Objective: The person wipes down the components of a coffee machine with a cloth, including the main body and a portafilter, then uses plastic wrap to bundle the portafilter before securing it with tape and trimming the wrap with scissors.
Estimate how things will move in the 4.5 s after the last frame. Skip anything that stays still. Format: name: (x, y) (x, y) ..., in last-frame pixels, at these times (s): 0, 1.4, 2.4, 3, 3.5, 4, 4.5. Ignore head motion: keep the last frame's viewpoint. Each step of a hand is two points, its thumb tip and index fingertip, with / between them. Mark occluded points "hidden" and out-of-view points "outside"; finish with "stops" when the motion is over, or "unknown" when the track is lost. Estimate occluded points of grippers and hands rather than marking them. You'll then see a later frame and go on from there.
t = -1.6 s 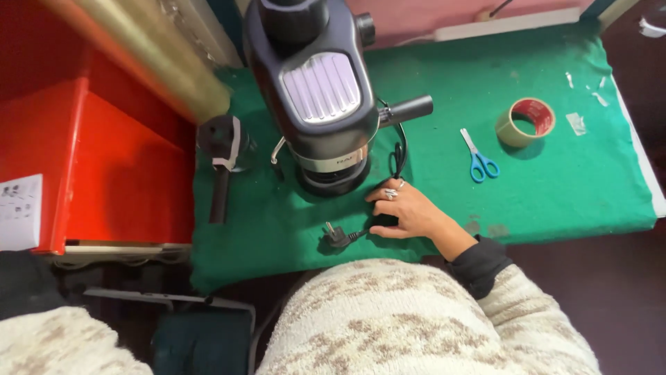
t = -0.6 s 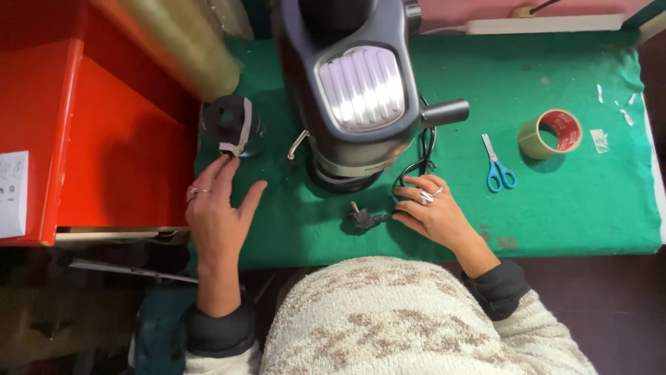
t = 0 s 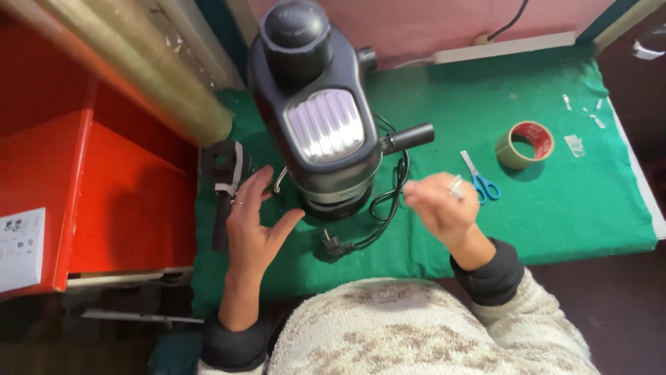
left hand: (301, 209)/(269, 171) (304, 198)/(289, 164) (292, 199)/(281, 155) (296, 193)/(283, 160) (296, 223)/(268, 188) (331, 262)/(293, 223) (297, 266)/(266, 236)
right hand: (409, 197)/(407, 187) (373, 54)/(373, 59) (400, 48)/(366, 58) (450, 150)/(379, 115) (408, 223)/(394, 198) (400, 237)/(415, 190) (440, 264)/(436, 226)

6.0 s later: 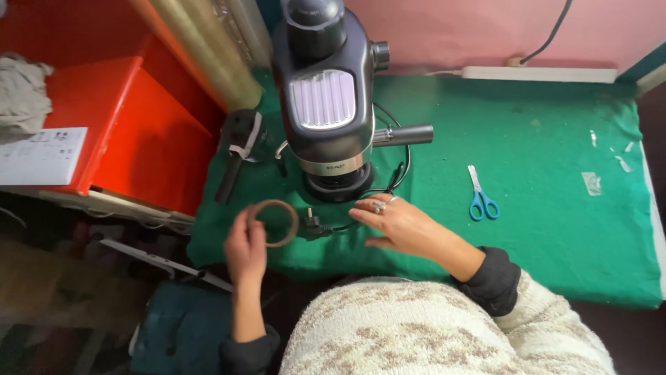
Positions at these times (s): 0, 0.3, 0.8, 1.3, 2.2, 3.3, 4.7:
black espresso machine: (326, 96) (326, 96) (326, 96) (326, 96) (312, 96) (324, 107) (614, 127)
black power cord with plug: (359, 217) (363, 212) (348, 187) (357, 172) (355, 174) (380, 169) (581, 184)
roll of packing tape: (273, 223) (257, 209) stops
blue-handled scissors: (480, 196) (480, 196) (480, 196) (472, 186) (364, 233) stops
left hand: (261, 222)/(257, 207) (245, 205)/(240, 196) (318, 208)/(314, 200) (300, 176)/(298, 169) (312, 181)/(297, 165) (319, 162)/(312, 145) (543, 188)/(527, 131)
right hand: (367, 251)/(348, 211) (373, 223)/(363, 216) (354, 197)/(344, 187) (461, 194)/(482, 179) (364, 170)/(371, 143) (347, 129)/(371, 83) (627, 119)/(639, 100)

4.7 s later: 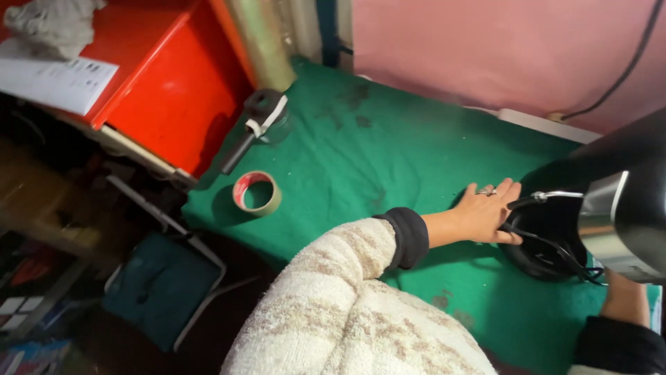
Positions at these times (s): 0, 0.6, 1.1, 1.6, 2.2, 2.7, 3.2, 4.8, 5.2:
black espresso machine: (604, 203) (539, 194) stops
black power cord with plug: (557, 250) (486, 239) stops
roll of packing tape: (256, 194) (256, 194) (256, 194) (256, 194) (256, 194) (256, 194) (232, 196) (116, 15) (116, 15)
blue-handled scissors: (329, 235) (329, 235) (329, 235) (329, 235) (384, 237) (417, 237) hidden (381, 214) (381, 214)
glass carafe with black lid and handle: (266, 116) (266, 116) (266, 116) (266, 116) (249, 115) (336, 173) (323, 169) stops
crumpled grey cloth: (52, 25) (52, 25) (52, 25) (52, 25) (52, 25) (52, 25) (52, 25) hidden (335, 204)
left hand: (515, 242)/(515, 184) (242, 208)/(220, 192) (180, 208)/(172, 218) (167, 193)/(163, 193) (237, 148)/(225, 143) (294, 182)/(299, 168) (243, 220)/(229, 166) (152, 98)/(125, 44) (336, 230)/(326, 179)
right hand: (624, 201)/(641, 186) (514, 288)/(530, 282) (373, 293)/(391, 251) (381, 278)/(390, 255) (390, 254)/(391, 233) (406, 253)/(408, 235) (387, 244)/(384, 228) (374, 225)/(380, 203) (308, 254)/(344, 188)

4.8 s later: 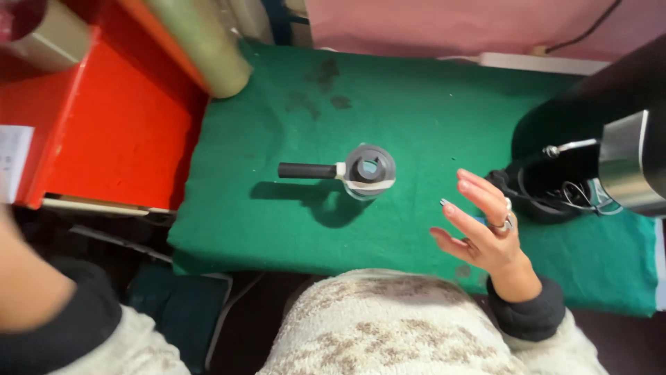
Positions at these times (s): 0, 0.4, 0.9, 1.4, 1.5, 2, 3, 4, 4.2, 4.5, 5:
glass carafe with black lid and handle: (367, 172) (367, 172) (367, 172) (361, 178) (359, 178) (356, 177) (355, 186) (358, 188) (361, 185) (357, 159) (364, 155)
crumpled grey cloth: hidden (389, 215) (413, 197) (358, 150) (353, 152) (367, 146) (394, 174) (373, 204) (399, 198) (366, 210) (350, 214)
left hand: (143, 139)/(88, 76) (396, 244)/(380, 192) (384, 258)/(380, 193) (349, 205)/(326, 173) (348, 204)/(324, 176) (347, 204)/(317, 175) (343, 224)/(323, 211) (357, 234)/(357, 230) (339, 214)/(356, 223) (339, 193)/(358, 193) (346, 192)/(363, 192)
right hand: (430, 225)/(442, 205) (374, 280)/(409, 202) (398, 211)/(435, 182) (365, 165)/(344, 150) (358, 168)/(340, 159) (373, 163)/(359, 159) (388, 204)/(374, 176) (372, 226)/(351, 203) (397, 225)/(378, 198) (373, 236)/(364, 199) (357, 231)/(341, 213)

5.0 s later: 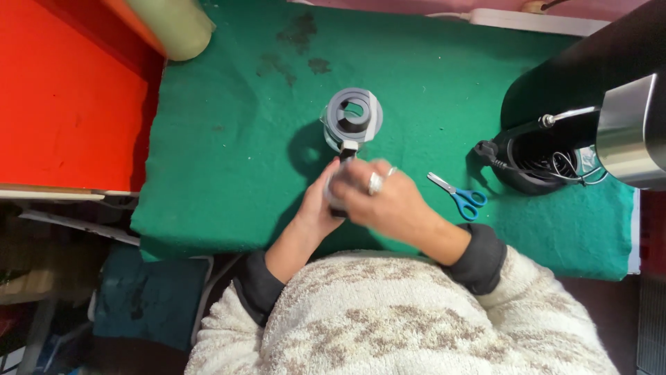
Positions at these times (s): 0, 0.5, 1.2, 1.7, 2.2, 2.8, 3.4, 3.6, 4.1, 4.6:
glass carafe with black lid and handle: (353, 119) (358, 123) (340, 121) (330, 124) (309, 130) (331, 162) (337, 160) (336, 167) (349, 186) (323, 143)
crumpled grey cloth: (343, 187) (353, 171) (368, 182) (329, 226) (347, 211) (370, 155) (348, 203) (376, 177) (398, 156) (368, 203)
left hand: (334, 161)/(354, 160) (336, 162)/(358, 161) (319, 162)/(328, 166) (307, 165)/(328, 163) (299, 171)/(312, 177) (324, 192)/(320, 186) (323, 189)/(322, 178) (326, 196)/(322, 192) (321, 206)/(332, 211) (308, 171)/(316, 182)
right hand: (353, 206)/(335, 189) (354, 204)/(337, 181) (368, 202)/(356, 176) (339, 240)/(319, 226) (355, 240)/(341, 218) (361, 183)/(353, 155) (354, 200)/(336, 209) (372, 195)/(355, 177) (390, 135)/(365, 133) (364, 176)/(339, 184)

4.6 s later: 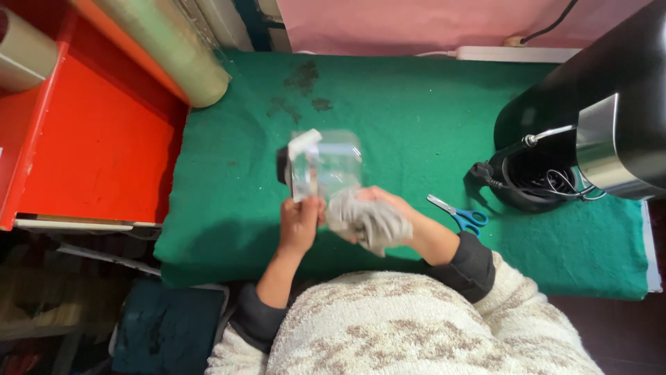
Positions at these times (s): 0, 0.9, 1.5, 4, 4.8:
glass carafe with black lid and handle: (323, 167) (326, 169) (353, 154) (403, 159) (403, 159)
crumpled grey cloth: (368, 222) (370, 166) (377, 224) hidden outside
left hand: (313, 194)/(321, 204) (305, 191)/(328, 221) (346, 182)/(329, 185) outside outside
right hand: (363, 197)/(341, 205) (366, 194)/(352, 167) (369, 249)/(355, 219) (295, 244)/(271, 193) (292, 212)/(289, 201)

